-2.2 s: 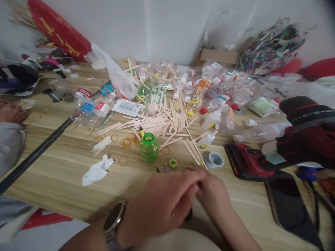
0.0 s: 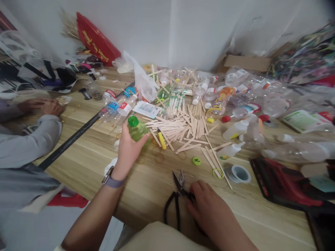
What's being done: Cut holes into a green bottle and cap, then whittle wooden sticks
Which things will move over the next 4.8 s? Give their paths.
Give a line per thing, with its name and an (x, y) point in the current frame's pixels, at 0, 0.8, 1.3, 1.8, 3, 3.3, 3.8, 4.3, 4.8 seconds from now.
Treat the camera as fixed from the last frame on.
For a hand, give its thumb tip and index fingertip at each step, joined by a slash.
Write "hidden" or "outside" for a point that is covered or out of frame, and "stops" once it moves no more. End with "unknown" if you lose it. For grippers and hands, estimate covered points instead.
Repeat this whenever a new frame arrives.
lime green bottle cap: (197, 161) (197, 161) (197, 161) hidden (203, 164) (203, 153) stops
black scissors: (183, 196) (201, 184) (270, 193) hidden (241, 184) (247, 188) (254, 195) (219, 197) (206, 194)
left hand: (147, 133)/(133, 119) (147, 129)/(126, 112) (197, 166)/(200, 160) (198, 168)/(200, 168) (201, 165)/(201, 157) (188, 148)/(186, 151) (190, 182)/(187, 184) (185, 190)/(185, 191) (184, 190)/(186, 193)
right hand: (193, 199)/(191, 198) (210, 188)/(209, 190) (255, 186)/(258, 187) unknown

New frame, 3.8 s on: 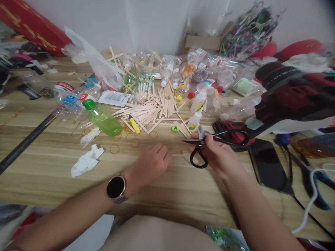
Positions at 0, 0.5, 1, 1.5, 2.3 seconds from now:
black scissors: (207, 144) (189, 158) (180, 160) (179, 161) (181, 152)
left hand: (164, 155)/(163, 158) (162, 163)/(162, 165) (160, 164)/(162, 166) (161, 164)/(163, 167) (162, 188)/(166, 178)
right hand: (203, 136)/(191, 142) (183, 161)/(191, 166) (182, 163)/(186, 165) (180, 163)/(185, 165) (180, 156)/(187, 155)

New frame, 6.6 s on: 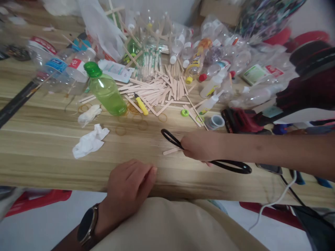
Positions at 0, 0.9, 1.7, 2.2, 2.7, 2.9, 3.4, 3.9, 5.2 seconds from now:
black scissors: (191, 150) (192, 158) (189, 157) (204, 150) (197, 154) (196, 155) (189, 162) (199, 158) (204, 159)
flat wooden craft stick: (175, 149) hidden (177, 139) (166, 141) (172, 142) (173, 142) (174, 144) (174, 145) (177, 144)
right hand: (185, 153)/(195, 160) (210, 154)/(200, 158) (203, 158)/(196, 161) (190, 150)/(196, 166) (185, 154)/(190, 170) (186, 154)/(190, 168) (193, 158)/(187, 163) (186, 157)/(188, 170) (189, 155)/(190, 171)

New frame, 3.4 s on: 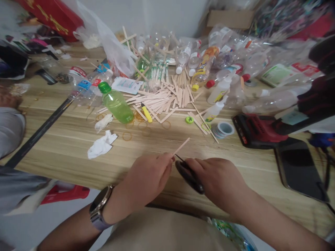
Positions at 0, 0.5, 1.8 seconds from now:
black scissors: (187, 172) (198, 168) (201, 169)
right hand: (192, 167)/(187, 172) (183, 165)/(187, 179) (183, 162)/(187, 181)

